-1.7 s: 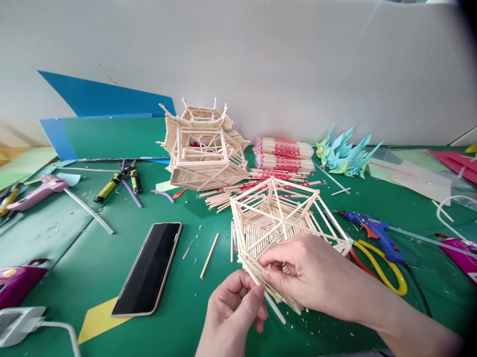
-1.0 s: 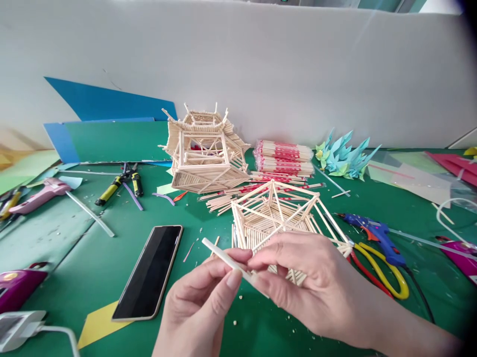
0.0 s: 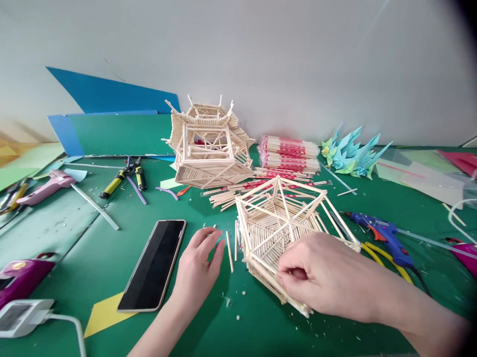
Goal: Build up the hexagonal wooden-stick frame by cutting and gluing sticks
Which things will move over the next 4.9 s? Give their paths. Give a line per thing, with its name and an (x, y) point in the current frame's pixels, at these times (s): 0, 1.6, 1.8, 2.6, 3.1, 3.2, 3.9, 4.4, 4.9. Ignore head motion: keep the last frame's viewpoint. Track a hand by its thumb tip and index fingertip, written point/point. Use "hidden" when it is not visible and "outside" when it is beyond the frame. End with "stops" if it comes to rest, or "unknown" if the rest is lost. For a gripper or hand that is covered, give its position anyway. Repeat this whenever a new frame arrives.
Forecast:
hexagonal wooden-stick frame: (287, 236) (289, 240) (287, 236) (289, 216) stops
short wooden stick: hidden hidden hidden (289, 252) (286, 252) (286, 252) (285, 251) (293, 250) (309, 257)
left hand: (222, 244)/(225, 238) (247, 262)/(268, 259) (251, 262)/(270, 257) (272, 259)/(285, 250) (269, 254)/(280, 245) (270, 255)/(281, 246) (269, 255)/(279, 241) (283, 251)/(292, 258) (285, 248)/(291, 260)
right hand: (295, 275)/(314, 285) (361, 261)/(369, 241) (350, 247)/(349, 224) (304, 255)/(295, 262) (306, 255)/(299, 264) (305, 255)/(297, 263) (304, 252)/(296, 264) (304, 254)/(300, 266) (348, 256)/(339, 244)

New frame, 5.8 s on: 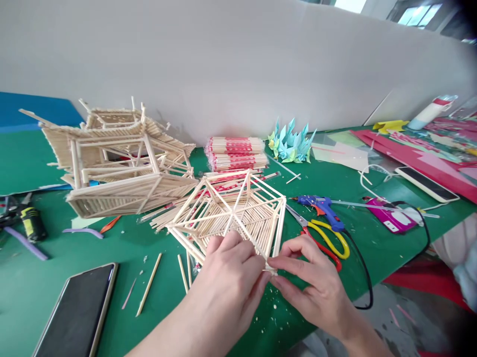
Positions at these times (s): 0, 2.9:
short wooden stick: (268, 268) (259, 304)
red and yellow scissors: (319, 238) (301, 288)
left hand: (266, 269)/(262, 283) (264, 318)/(269, 305)
right hand: (277, 278)/(268, 265) (302, 266)/(303, 294)

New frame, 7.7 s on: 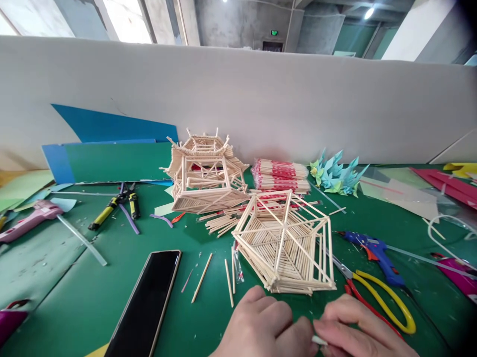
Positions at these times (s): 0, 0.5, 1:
short wooden stick: (318, 340) (332, 351) (303, 301)
left hand: (314, 331)/(299, 333) (308, 346)/(320, 347) unknown

